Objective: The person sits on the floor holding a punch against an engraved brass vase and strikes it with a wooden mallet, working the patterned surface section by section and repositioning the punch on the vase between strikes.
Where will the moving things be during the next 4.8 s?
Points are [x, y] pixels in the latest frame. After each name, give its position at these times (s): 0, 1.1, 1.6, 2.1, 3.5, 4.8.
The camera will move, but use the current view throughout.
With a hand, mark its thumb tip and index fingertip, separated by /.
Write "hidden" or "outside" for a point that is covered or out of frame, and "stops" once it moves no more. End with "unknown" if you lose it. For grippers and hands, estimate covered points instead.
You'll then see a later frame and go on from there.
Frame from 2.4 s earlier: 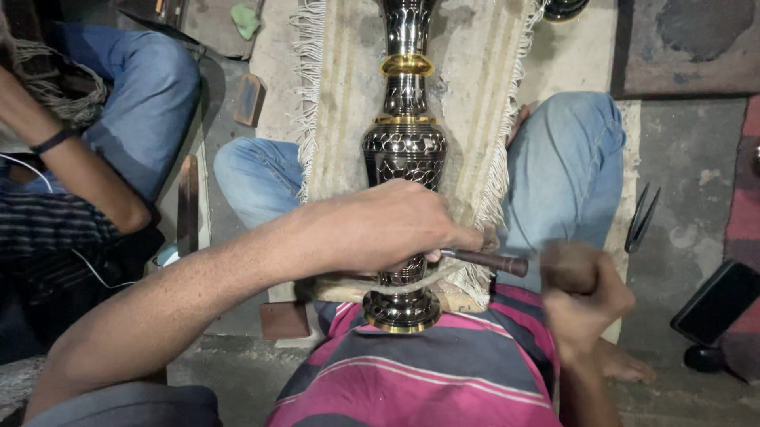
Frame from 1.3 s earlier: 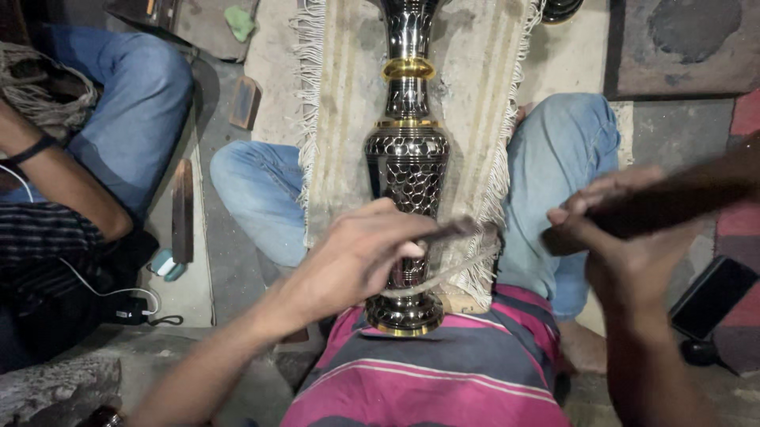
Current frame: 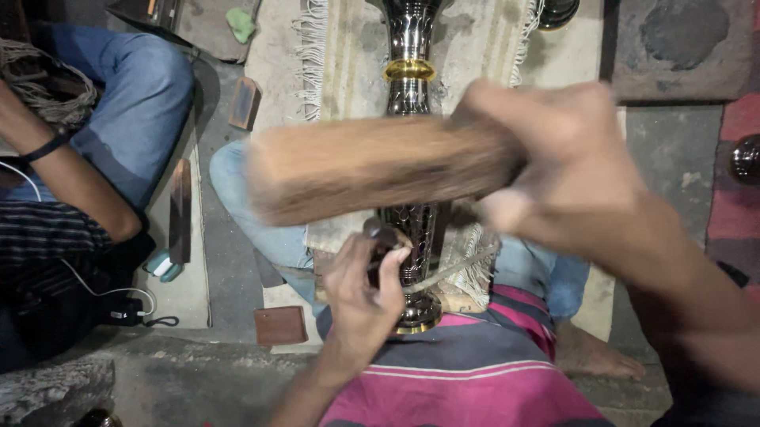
dark metal punch: [387, 235] [465, 229] [479, 250] [477, 277] [461, 272] [373, 254]
wooden stick mallet: [386, 166] [576, 202] [608, 245] [637, 293] [637, 267] [339, 217]
left hand: [393, 250]/[391, 237] [428, 251]/[454, 218] [422, 268]/[468, 242] [421, 269]/[474, 262] [395, 261]/[451, 254] [399, 262]/[387, 258]
right hand: [498, 200]/[484, 141] [560, 220]/[580, 210] [550, 245]/[567, 225] [554, 241]/[584, 240] [550, 222]/[594, 198] [406, 203]/[366, 164]

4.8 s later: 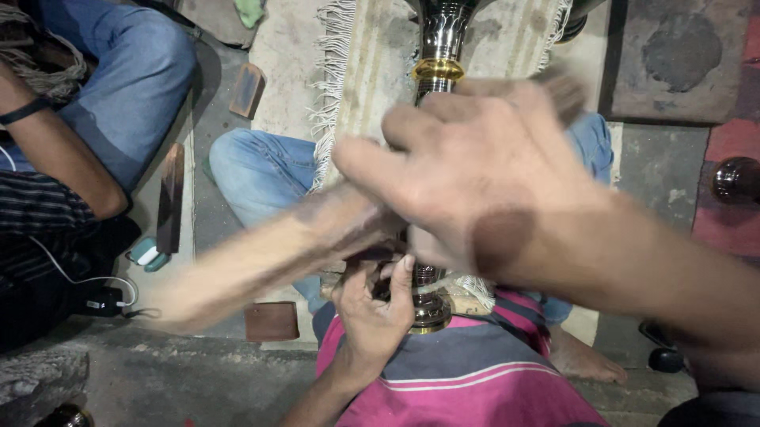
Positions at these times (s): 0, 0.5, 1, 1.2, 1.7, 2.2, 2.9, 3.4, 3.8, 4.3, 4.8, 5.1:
dark metal punch: [380, 253] [364, 237] [368, 243] [375, 245] [394, 233] [455, 230] [467, 261] [442, 242] [396, 235] [383, 239] [337, 63] [338, 47]
wooden stick mallet: [362, 213] [417, 150] [405, 154] [434, 141] [375, 176] [589, 155] [681, 248] [509, 192] [458, 159] [460, 142] [467, 119] [513, 130]
left hand: [406, 261]/[394, 257] [399, 251]/[373, 233] [401, 253]/[377, 241] [403, 250]/[383, 243] [408, 247]/[406, 238] [429, 255]/[443, 222] [405, 253]/[469, 248] [419, 254]/[425, 240] [405, 248]/[403, 240] [406, 254]/[393, 240] [377, 78]/[361, 66] [375, 63]/[357, 44]
right hand: [430, 202]/[395, 161] [472, 187]/[407, 105] [398, 199]/[339, 139] [354, 194]/[309, 141] [490, 188]/[448, 120] [607, 213]/[617, 155] [595, 214]/[622, 209] [558, 208]/[539, 153] [471, 184]/[440, 132] [436, 165]/[405, 131] [448, 182]/[496, 141] [464, 180]/[482, 144]

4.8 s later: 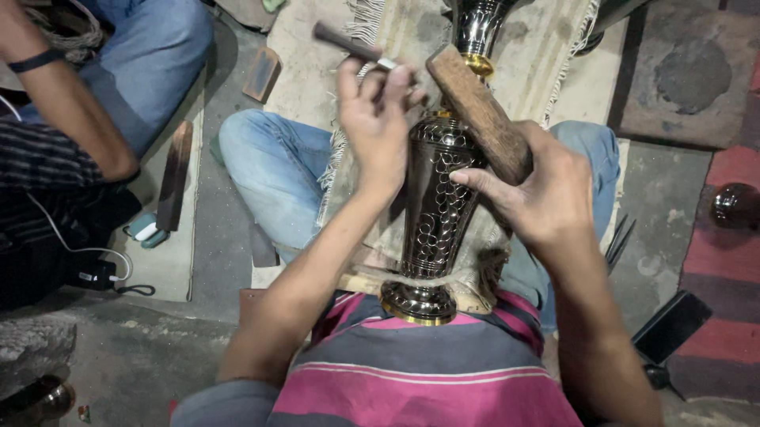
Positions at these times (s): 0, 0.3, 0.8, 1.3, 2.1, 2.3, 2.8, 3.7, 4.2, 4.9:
dark metal punch: [361, 51] [364, 35] [390, 159] [409, 220] [453, 234] [464, 237] [492, 246] [486, 263] [456, 226] [404, 231]
wooden stick mallet: [484, 119] [528, 133] [590, 155] [522, 147] [479, 201] [496, 201] [597, 229] [565, 269] [591, 174] [450, 179]
left hand: [400, 70]/[383, 57] [400, 54]/[382, 34] [414, 200]/[401, 164] [422, 237]/[413, 222] [411, 254]/[418, 234] [408, 264]/[432, 232] [424, 253]/[484, 230] [429, 243]/[490, 248] [423, 247]/[443, 221] [411, 240]/[410, 226]
right hand: [460, 180]/[510, 143] [475, 179]/[495, 145] [514, 182]/[540, 153] [534, 191]/[561, 167] [561, 227]/[561, 175] [572, 230]/[575, 189] [542, 248]/[564, 239] [540, 259]/[562, 260] [566, 222]/[575, 194] [530, 193]/[536, 132]

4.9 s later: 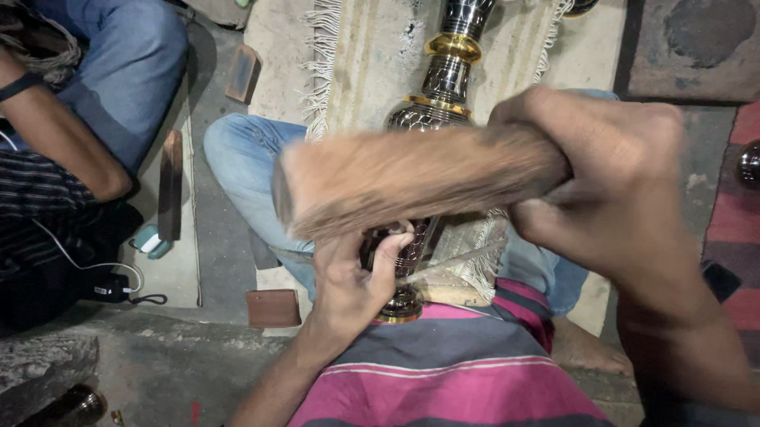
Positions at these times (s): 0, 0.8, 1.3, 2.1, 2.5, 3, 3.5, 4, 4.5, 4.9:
dark metal punch: [389, 229] [399, 221] [428, 226] [480, 235] [482, 252] [474, 258] [441, 217] [390, 199] [418, 207] [444, 215]
wooden stick mallet: [422, 176] [399, 174] [513, 191] [574, 209] [600, 253] [625, 258] [529, 181] [432, 124] [374, 185] [460, 173]
left hand: [398, 237]/[395, 223] [401, 232]/[396, 216] [391, 255]/[426, 209] [412, 251]/[459, 222] [408, 242]/[465, 240] [415, 243]/[461, 242] [407, 239]/[422, 212] [404, 223]/[394, 204] [400, 225]/[398, 215] [402, 233]/[422, 213]
right hand: [511, 183]/[507, 118] [499, 185]/[480, 104] [545, 199]/[556, 160] [545, 226]/[569, 217] [567, 227]/[596, 231] [539, 230]/[584, 212] [551, 205]/[567, 164] [517, 159]/[517, 106] [462, 160]/[470, 103] [534, 183]/[539, 127]

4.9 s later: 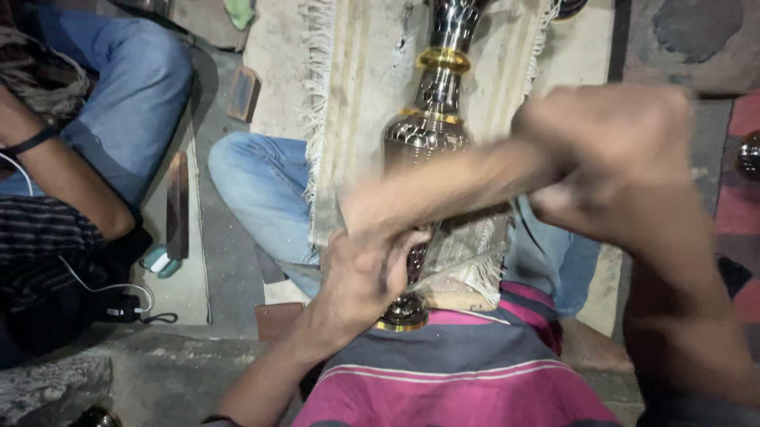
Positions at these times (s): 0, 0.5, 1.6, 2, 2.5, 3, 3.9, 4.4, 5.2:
dark metal punch: [444, 222] [478, 230] [484, 248] [481, 264] [472, 254] [468, 238] [400, 209] [433, 218] [484, 232]
wooden stick mallet: [457, 180] [678, 207] [657, 254] [648, 322] [562, 260] [613, 226] [418, 159] [476, 156] [653, 245]
left hand: [404, 242]/[423, 221] [416, 247]/[458, 221] [416, 239]/[469, 232] [426, 242]/[480, 245] [410, 242]/[454, 238] [419, 239]/[449, 225] [407, 220]/[399, 206] [409, 224]/[402, 197] [420, 239]/[468, 222]
right hand: [530, 186]/[531, 132] [565, 211]/[600, 199] [538, 243]/[571, 227] [565, 248]/[605, 242] [557, 232]/[595, 204] [551, 223]/[575, 199] [514, 191]/[524, 123] [558, 192]/[552, 140] [550, 232]/[584, 223]

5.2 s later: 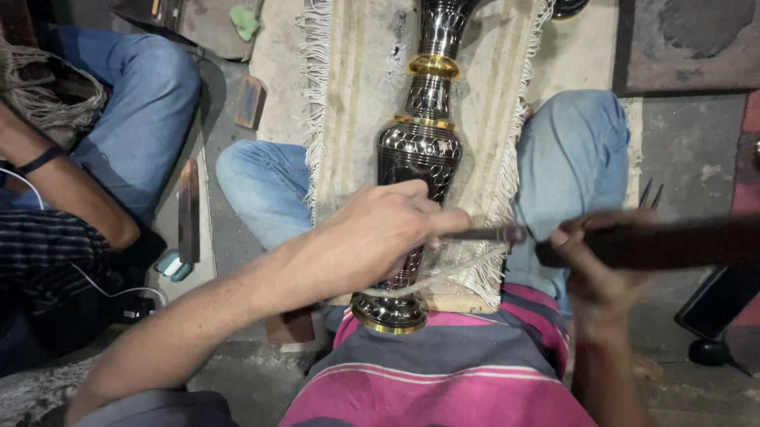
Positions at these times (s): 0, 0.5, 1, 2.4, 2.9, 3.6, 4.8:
dark metal punch: [482, 235] [486, 250] [484, 256] [404, 206] [447, 202] [491, 231] [327, 40]
wooden stick mallet: [659, 246] [576, 266] [663, 311] [497, 136] [552, 141] [636, 240] [508, 129]
left hand: [419, 242]/[466, 224] [407, 242]/[463, 234] [429, 242]/[492, 243] [410, 224]/[402, 207] [399, 242]/[430, 196] [423, 233]/[471, 220] [373, 72]/[361, 43]
right hand: [554, 234]/[588, 224] [547, 242]/[567, 244] [577, 244]/[645, 248] [557, 162]/[569, 114] [553, 164]/[574, 134] [533, 219]/[552, 217] [466, 192]/[490, 147]

